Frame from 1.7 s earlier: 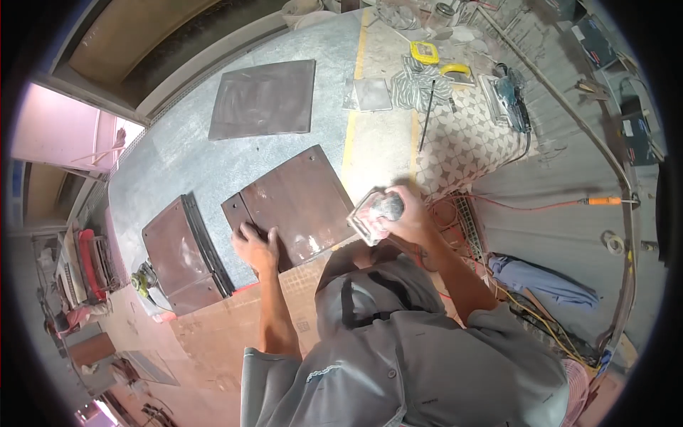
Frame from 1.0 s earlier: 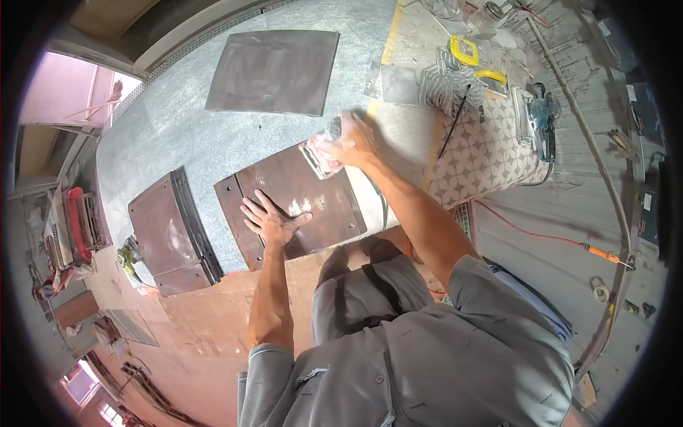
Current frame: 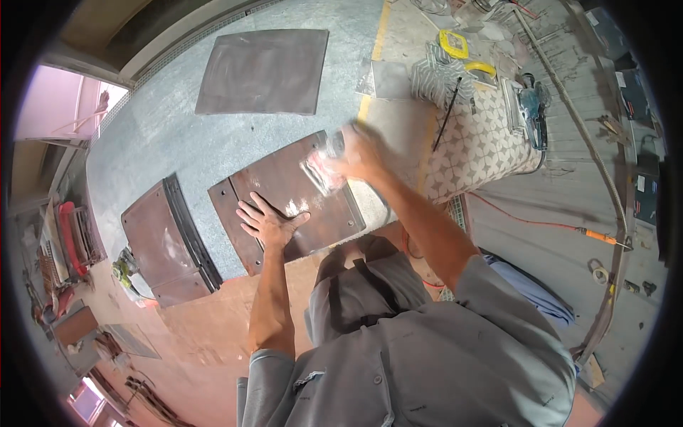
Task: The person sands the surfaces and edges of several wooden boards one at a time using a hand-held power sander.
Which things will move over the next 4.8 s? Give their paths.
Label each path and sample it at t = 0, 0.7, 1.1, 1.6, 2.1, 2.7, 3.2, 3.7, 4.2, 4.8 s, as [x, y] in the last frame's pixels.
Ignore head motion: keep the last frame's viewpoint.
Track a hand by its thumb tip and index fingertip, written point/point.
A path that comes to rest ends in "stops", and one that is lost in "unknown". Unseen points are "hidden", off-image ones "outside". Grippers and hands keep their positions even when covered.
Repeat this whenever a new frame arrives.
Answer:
hand-held power sander: [330, 163] [372, 258] [321, 192] [329, 239] [282, 149] [278, 188] [295, 250] [239, 164] [254, 233] [233, 243]
left hand: [309, 219]/[249, 196] [294, 220]/[246, 201] [267, 239]/[227, 232] [268, 238]/[229, 231] [277, 125]/[274, 120] [265, 165]/[275, 165] [291, 247]/[295, 240] [227, 139]/[238, 142] [249, 226]/[255, 220] [222, 236]/[230, 232]
right hand: [322, 161]/[340, 131] [372, 263]/[379, 240] [317, 188]/[319, 171] [323, 241]/[330, 224] [280, 147]/[279, 124] [279, 199]/[272, 174] [292, 271]/[285, 246] [237, 171]/[239, 158] [252, 249]/[242, 227] [236, 261]/[224, 240]

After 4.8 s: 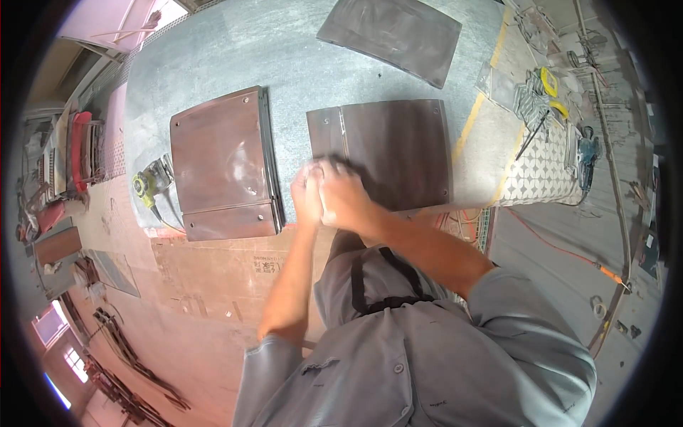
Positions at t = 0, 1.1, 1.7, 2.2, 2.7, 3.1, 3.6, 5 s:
hand-held power sander: [324, 181] [313, 179] [342, 165] [452, 196] [368, 112] [399, 105] [431, 205] [512, 213]
brown wooden board: [381, 156] [381, 156] [381, 156] [376, 152] [380, 156] [372, 161] [372, 150] [388, 107]
left hand: [314, 171]/[322, 169] [303, 164]/[312, 161] [332, 144]/[340, 145] [337, 184]/[304, 153] [338, 188]/[309, 155] [335, 187]/[305, 154] [327, 180]/[300, 159] [404, 113]/[360, 114]
right hand: [322, 203]/[317, 175] [315, 200]/[307, 172] [344, 182]/[344, 165] [446, 208]/[454, 185] [355, 104]/[372, 85] [392, 97]/[409, 87] [429, 222]/[434, 193] [515, 215]/[527, 209]

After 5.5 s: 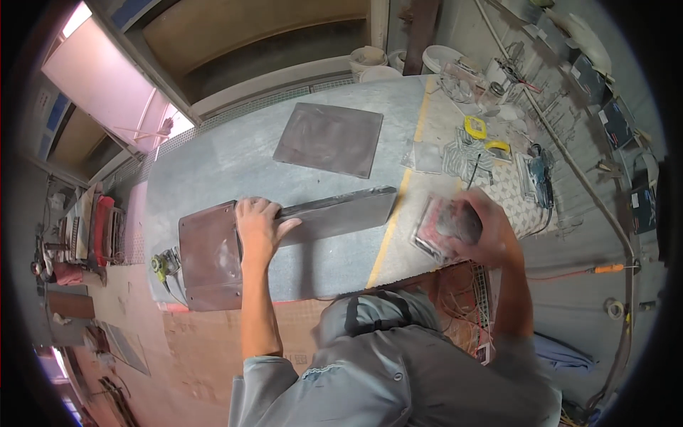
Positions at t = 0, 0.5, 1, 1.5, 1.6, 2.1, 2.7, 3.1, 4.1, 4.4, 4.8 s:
hand-held power sander: [447, 226] [310, 216] [280, 221] [462, 214] [463, 232] [380, 264] [369, 207] [373, 248] [337, 209] [343, 252] [325, 242]
brown wooden board: [320, 217] [300, 225] [314, 224] [322, 215] [329, 228] [334, 247] [338, 250] [333, 247] stops
left hand: [297, 222]/[276, 213] [275, 228]/[258, 223] [274, 228]/[258, 223] [255, 216]/[265, 231] [261, 214]/[267, 238] [289, 244]/[267, 247] [310, 251]/[273, 238] [310, 251]/[273, 238] [335, 187]/[340, 194] [336, 230]/[343, 237] [318, 224]/[324, 233]
right hand: [452, 240]/[458, 202] [306, 232]/[297, 202] [275, 237]/[263, 204] [466, 221]/[468, 190] [467, 237]/[473, 210] [380, 275]/[377, 255] [368, 205]/[375, 190] [373, 253]/[374, 235] [337, 220]/[338, 205] [338, 260]/[336, 236] [324, 256]/[322, 238]

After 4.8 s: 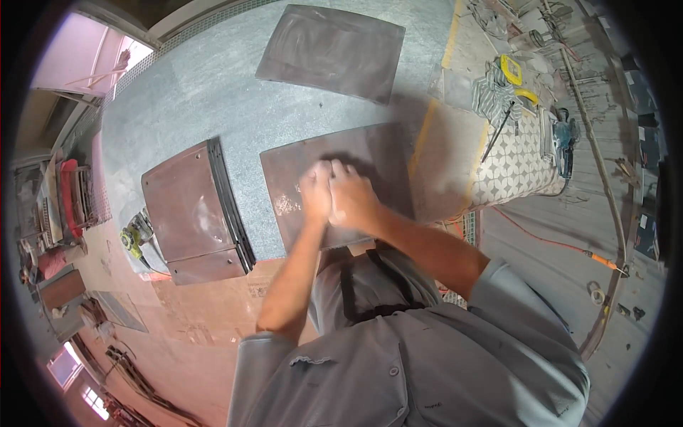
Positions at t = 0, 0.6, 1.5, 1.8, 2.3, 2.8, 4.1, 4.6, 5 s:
hand-held power sander: [333, 188] [337, 232] [287, 216] [263, 157] [276, 223] [297, 244] [352, 239] [408, 226] [383, 151]
left hand: [324, 165]/[332, 176] [328, 222]/[337, 220] [273, 206]/[285, 210] [250, 135]/[261, 140] [259, 209]/[269, 216] [279, 227]/[281, 220] [279, 210]/[269, 195] [275, 212]/[263, 196] [276, 212]/[264, 198]
right hand: [332, 206]/[330, 183] [334, 252]/[327, 225] [293, 241]/[279, 216] [266, 175]/[262, 154] [283, 242]/[273, 222] [308, 263]/[296, 248] [354, 256]/[344, 245] [408, 237]/[407, 222] [375, 146]/[385, 128]

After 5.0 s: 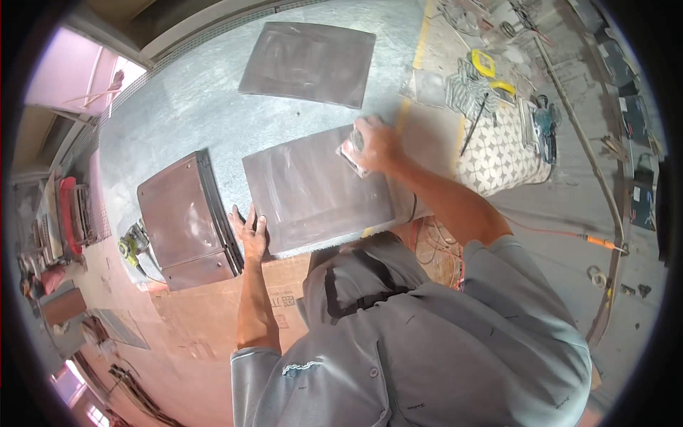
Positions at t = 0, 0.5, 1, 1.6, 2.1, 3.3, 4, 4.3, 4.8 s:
hand-held power sander: [357, 151] [333, 148] [333, 171] [343, 226] [360, 174] [331, 214] [420, 130] [477, 126] [455, 201]
brown wooden board: [318, 190] [322, 191] [319, 189] [317, 185] [313, 185] [290, 192] [308, 174] [316, 164] [385, 135]
left hand: [264, 218]/[252, 205] [265, 219]/[255, 206] [268, 217]/[257, 206] [273, 237]/[278, 245] [269, 234]/[268, 231] [276, 212]/[269, 186] [273, 208]/[266, 182] [272, 204]/[263, 185] [400, 147]/[390, 127]
right hand: [350, 146]/[358, 129] [331, 151]/[336, 132] [330, 174]/[335, 157] [344, 235]/[340, 221] [357, 172]/[366, 149] [344, 241]/[292, 183] [443, 149]/[406, 85] [483, 139]/[476, 94] [461, 205]/[469, 180]

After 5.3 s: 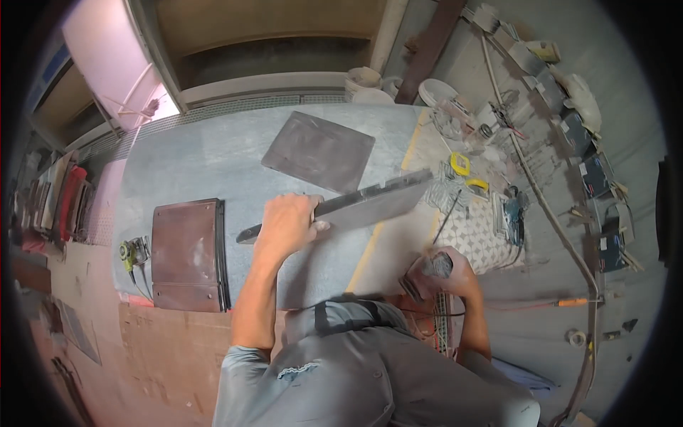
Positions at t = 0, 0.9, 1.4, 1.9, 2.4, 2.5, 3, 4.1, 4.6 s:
hand-held power sander: [427, 273] [251, 244] [406, 208] [426, 257] [426, 268] [426, 265] [388, 249] [368, 284] [336, 233]
brown wooden board: [344, 210] [333, 220] [328, 225] [311, 198] [316, 161] [318, 159] stops
brown wooden board: [186, 255] [186, 255] [186, 255] [186, 255] [186, 255] [186, 255] [190, 253] [301, 277] [303, 281]
left hand: [325, 225]/[314, 214] [268, 234]/[263, 219] [280, 241]/[275, 235] [267, 207]/[265, 213] [288, 147]/[280, 157] [288, 142]/[279, 148] [175, 227]/[158, 235] [317, 267]/[295, 238] [307, 294]/[269, 255]
right hand: [429, 279]/[437, 256] [248, 257]/[239, 225] [417, 219]/[409, 192] [425, 258]/[435, 242] [433, 267]/[438, 258] [431, 263]/[437, 254] [390, 247]/[396, 231] [369, 292]/[379, 269] [335, 236]/[351, 219]

